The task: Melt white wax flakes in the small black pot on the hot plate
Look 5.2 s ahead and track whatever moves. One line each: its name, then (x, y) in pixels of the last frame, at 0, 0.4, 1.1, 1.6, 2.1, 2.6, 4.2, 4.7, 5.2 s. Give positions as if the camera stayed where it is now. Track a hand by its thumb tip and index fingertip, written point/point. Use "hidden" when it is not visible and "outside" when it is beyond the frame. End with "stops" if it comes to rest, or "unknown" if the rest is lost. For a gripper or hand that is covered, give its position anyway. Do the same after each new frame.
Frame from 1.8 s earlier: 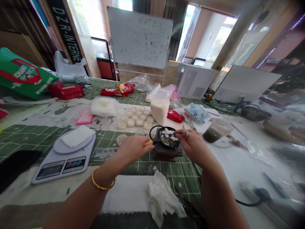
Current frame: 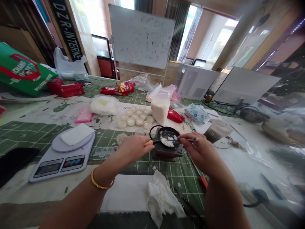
thin blue stirring stick: (181, 140) (181, 135) (186, 140) (176, 135) (184, 142) (179, 134) (180, 135) (177, 142) (186, 137)

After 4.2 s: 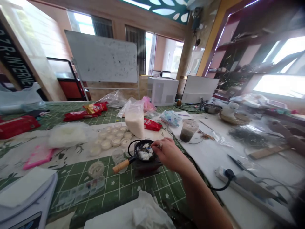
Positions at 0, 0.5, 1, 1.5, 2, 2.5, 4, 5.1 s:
thin blue stirring stick: (152, 147) (151, 155) (158, 147) (149, 152) (158, 150) (151, 146) (146, 152) (156, 149)
right hand: (156, 148)/(154, 152) (153, 151)/(151, 154) (156, 147)/(155, 151) (153, 149)/(151, 152) (155, 149)/(154, 153) (154, 147)/(152, 150) (151, 150)/(148, 150) (153, 148)/(152, 151)

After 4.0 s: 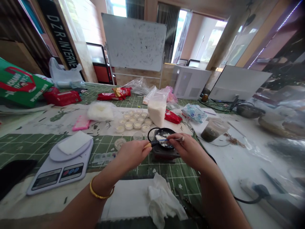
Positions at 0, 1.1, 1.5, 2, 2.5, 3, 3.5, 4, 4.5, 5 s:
thin blue stirring stick: (169, 140) (179, 139) (172, 141) (181, 142) (173, 133) (175, 142) (178, 136) (173, 141) (182, 138) (171, 138)
left hand: (150, 147)/(146, 152) (109, 120)/(120, 120) (152, 149)/(148, 145) (150, 147)/(146, 153) (151, 147)/(145, 153) (151, 148)/(146, 153) (151, 148)/(146, 153) (152, 148)/(146, 153) (152, 148)/(145, 150) (154, 152)/(148, 152)
right hand: (175, 139)/(170, 138) (177, 137)/(174, 140) (177, 138)/(173, 139) (178, 139)/(176, 142) (177, 134)/(174, 136) (176, 137)/(172, 140) (179, 137)/(176, 139) (177, 139)/(174, 140) (180, 137)/(178, 140) (176, 139)/(173, 139)

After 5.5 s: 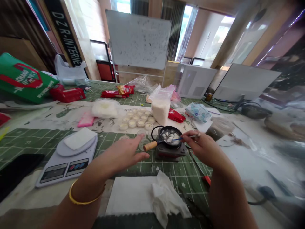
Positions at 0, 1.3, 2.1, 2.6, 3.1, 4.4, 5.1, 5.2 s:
thin blue stirring stick: (183, 138) (181, 139) (182, 133) (180, 140) (182, 132) (186, 135) (185, 141) (175, 139)
left hand: (148, 154)/(145, 136) (156, 145)/(151, 149) (156, 149)/(150, 149) (157, 150)/(150, 150) (155, 150)/(149, 150) (154, 149)/(148, 150) (155, 146)/(150, 150) (155, 145)/(151, 149)

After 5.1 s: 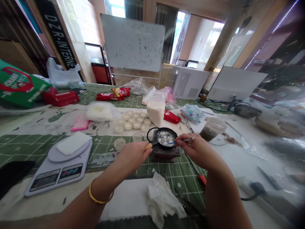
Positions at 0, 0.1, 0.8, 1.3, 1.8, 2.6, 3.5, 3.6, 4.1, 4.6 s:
thin blue stirring stick: (178, 142) (169, 140) (167, 135) (178, 137) (170, 136) (178, 140) (177, 136) (174, 143) (174, 133) (170, 140)
right hand: (175, 139)/(173, 141) (174, 139)/(171, 140) (172, 135)/(168, 137) (176, 134)/(174, 139) (174, 137)/(171, 140) (176, 137)/(174, 141) (175, 137)/(173, 140) (172, 139)/(170, 142) (176, 135)/(173, 137) (174, 138)/(171, 140)

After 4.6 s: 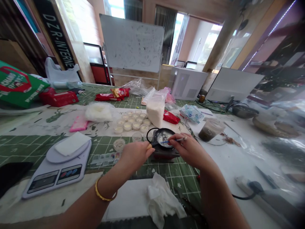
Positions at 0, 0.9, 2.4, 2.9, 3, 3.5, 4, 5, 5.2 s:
thin blue stirring stick: (171, 141) (173, 143) (181, 138) (173, 137) (181, 134) (171, 140) (182, 134) (183, 146) (178, 144)
right hand: (174, 138)/(171, 141) (174, 139)/(171, 142) (178, 137)/(176, 141) (177, 136)/(174, 139) (180, 134)/(177, 138) (175, 137)/(171, 139) (180, 134)/(177, 137) (192, 144)/(186, 143) (188, 143)/(182, 142)

